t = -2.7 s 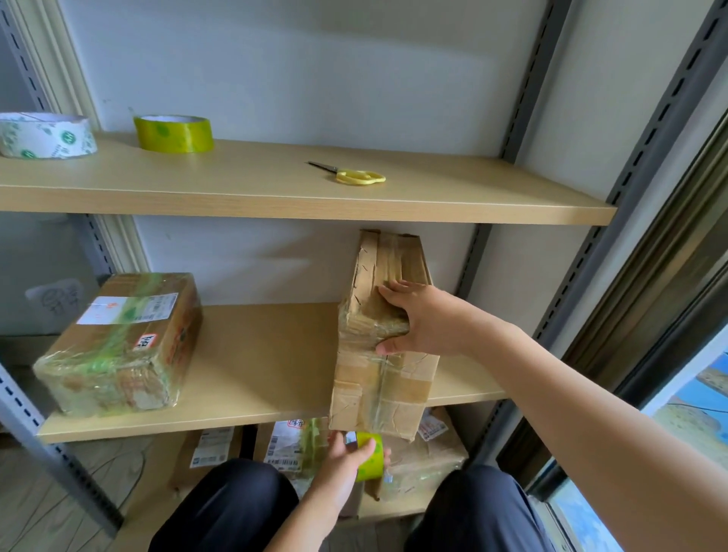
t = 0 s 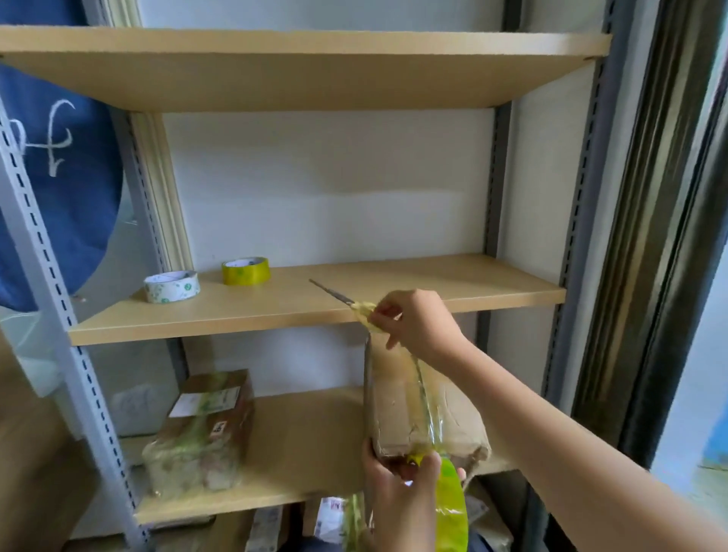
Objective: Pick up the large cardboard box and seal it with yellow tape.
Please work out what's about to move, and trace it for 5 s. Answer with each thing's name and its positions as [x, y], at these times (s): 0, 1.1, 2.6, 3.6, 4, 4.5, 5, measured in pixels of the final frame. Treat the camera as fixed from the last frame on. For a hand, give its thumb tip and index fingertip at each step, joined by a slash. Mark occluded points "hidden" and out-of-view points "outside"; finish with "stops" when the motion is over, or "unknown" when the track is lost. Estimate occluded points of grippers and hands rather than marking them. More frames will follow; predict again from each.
yellow tape roll: [449, 506] [447, 525] [440, 535] [434, 536] [413, 549] [404, 535] [412, 539]
yellow-handled scissors: [356, 306] [395, 359] [543, 520] [479, 465] [474, 467] [515, 505] [419, 286]
left hand: [457, 468]/[403, 439] [446, 485]/[380, 447] [451, 493]/[434, 472] [445, 491]/[429, 475] [420, 499]/[424, 485] [418, 489]/[426, 481] [425, 496]/[433, 482]
right hand: [371, 316]/[379, 322] [405, 385]/[415, 375] [564, 551]/outside [475, 483]/[483, 493] [482, 489]/[482, 492] outside/[528, 533] [451, 296]/[454, 303]

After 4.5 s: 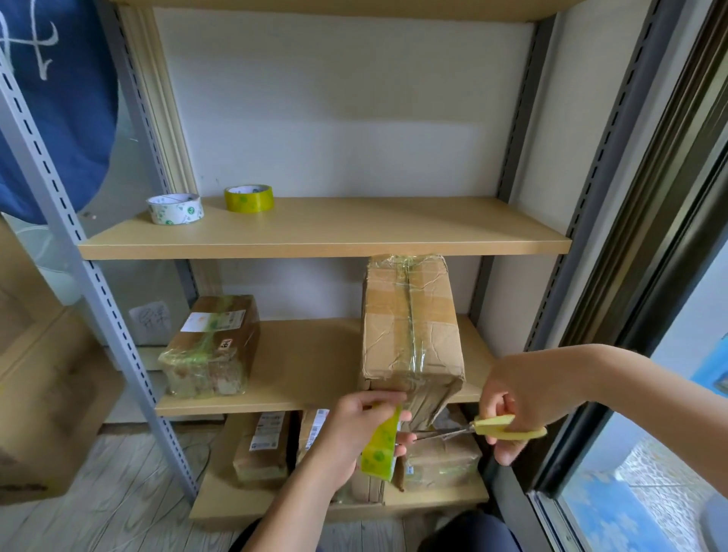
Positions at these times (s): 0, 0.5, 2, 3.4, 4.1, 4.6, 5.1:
large cardboard box: [411, 332] [411, 332] [450, 362] [337, 333] stops
yellow tape roll: [381, 442] [387, 445] [360, 499] [320, 398] [247, 293] stops
yellow-handled scissors: [480, 427] [421, 225] [409, 236] stops
left hand: [397, 408]/[405, 402] [403, 414]/[411, 403] [376, 463]/[385, 433] [330, 366]/[323, 329] [243, 254]/[246, 262] [241, 255]/[250, 265] [199, 295]/[210, 304]
right hand: [489, 464]/[486, 448] [451, 239]/[454, 246] [469, 414]/[482, 348] [335, 347]/[324, 352] [256, 231]/[239, 237] [229, 241]/[240, 217] [315, 276]/[312, 277]

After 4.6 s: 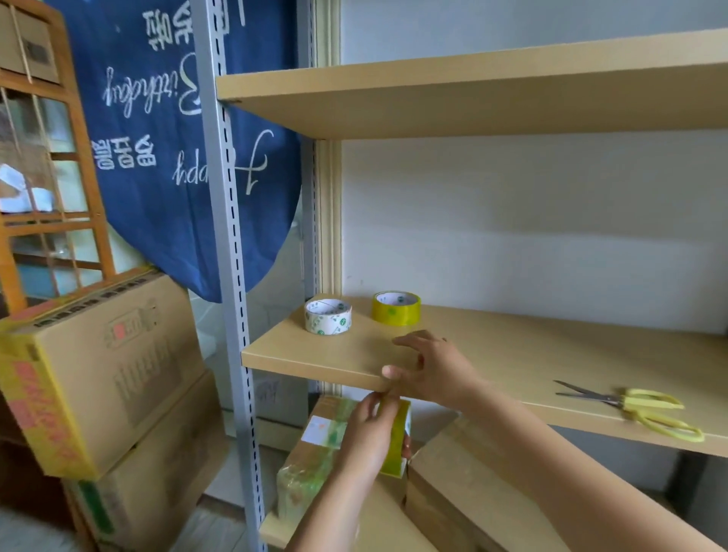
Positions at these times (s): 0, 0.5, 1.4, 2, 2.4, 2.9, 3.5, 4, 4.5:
large cardboard box: [478, 495] [478, 495] [524, 515] [558, 529] [568, 544] [560, 524] [518, 534] [519, 531] [474, 511]
left hand: [393, 389]/[401, 400] [340, 427]/[345, 433] [439, 470]/[411, 464] [433, 453]/[423, 469] [454, 465]/[434, 442] [492, 499]/[455, 497] [430, 464]/[404, 496] [441, 450]/[422, 430] [411, 482]/[387, 505]
right hand: [382, 369]/[393, 337] [495, 449]/[487, 446] outside [689, 519]/[691, 517] [676, 539]/[688, 500] [641, 538]/outside [606, 502]/[630, 505] outside [507, 512]/[550, 515]

